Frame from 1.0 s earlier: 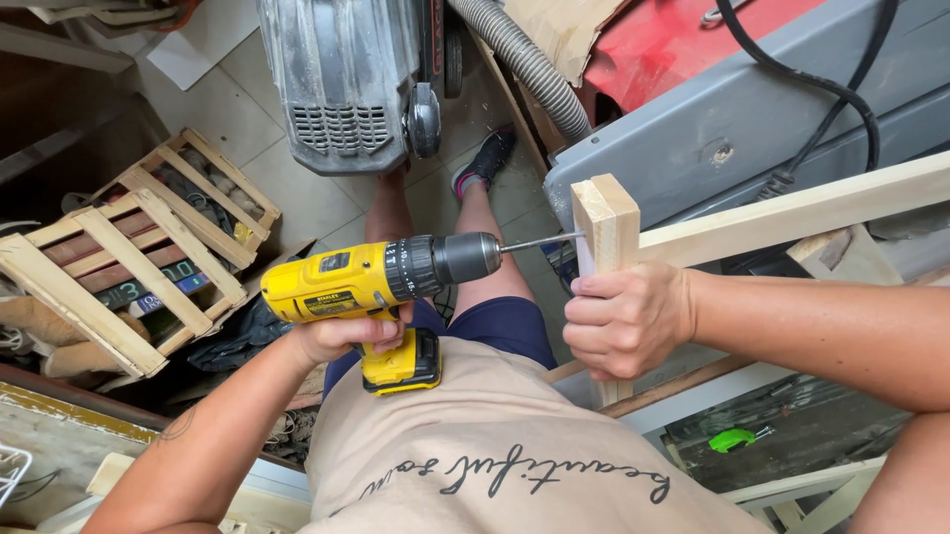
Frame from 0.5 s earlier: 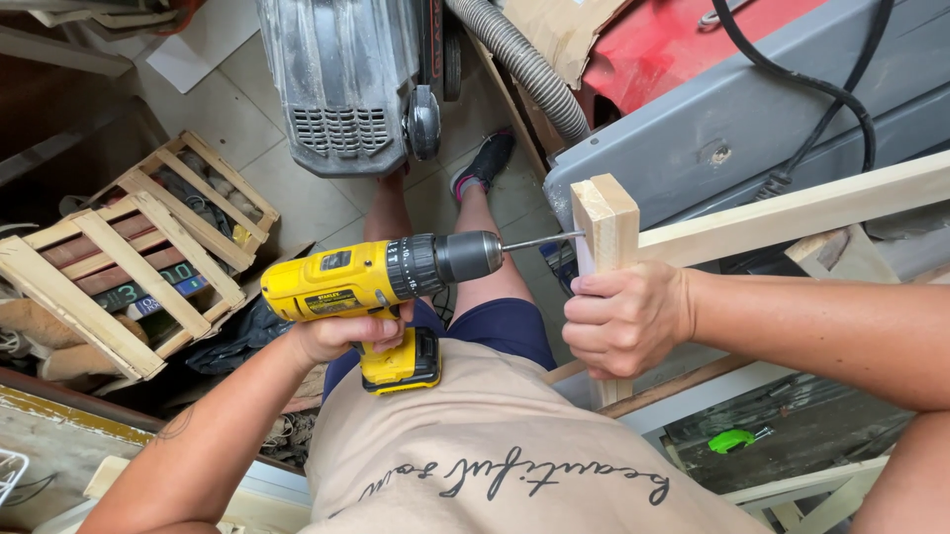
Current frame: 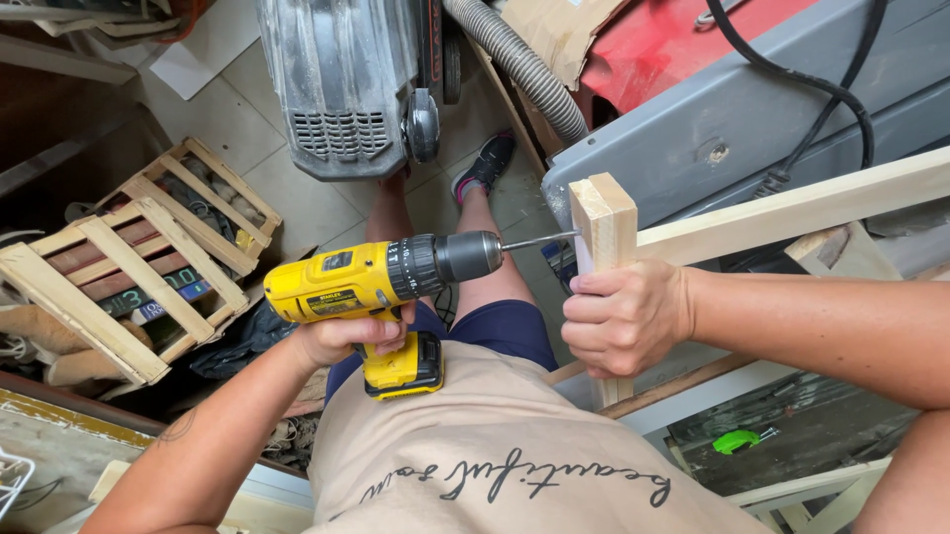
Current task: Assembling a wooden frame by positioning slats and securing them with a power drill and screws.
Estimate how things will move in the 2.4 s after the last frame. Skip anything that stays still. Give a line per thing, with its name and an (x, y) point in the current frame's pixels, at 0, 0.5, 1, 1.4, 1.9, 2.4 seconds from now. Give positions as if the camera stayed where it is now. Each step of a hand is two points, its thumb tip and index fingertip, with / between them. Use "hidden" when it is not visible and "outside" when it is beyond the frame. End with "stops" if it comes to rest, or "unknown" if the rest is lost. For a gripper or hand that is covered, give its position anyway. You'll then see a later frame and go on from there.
left hand: (396, 331)/(414, 321) (401, 326)/(419, 318) (404, 321)/(420, 313) (409, 322)/(430, 313) (410, 327)/(430, 296) (409, 328)/(432, 305)
right hand: (585, 365)/(585, 336) (586, 362)/(587, 333) (587, 356)/(588, 331) (591, 359)/(590, 332) (620, 299)/(680, 157) (608, 266)/(625, 195)

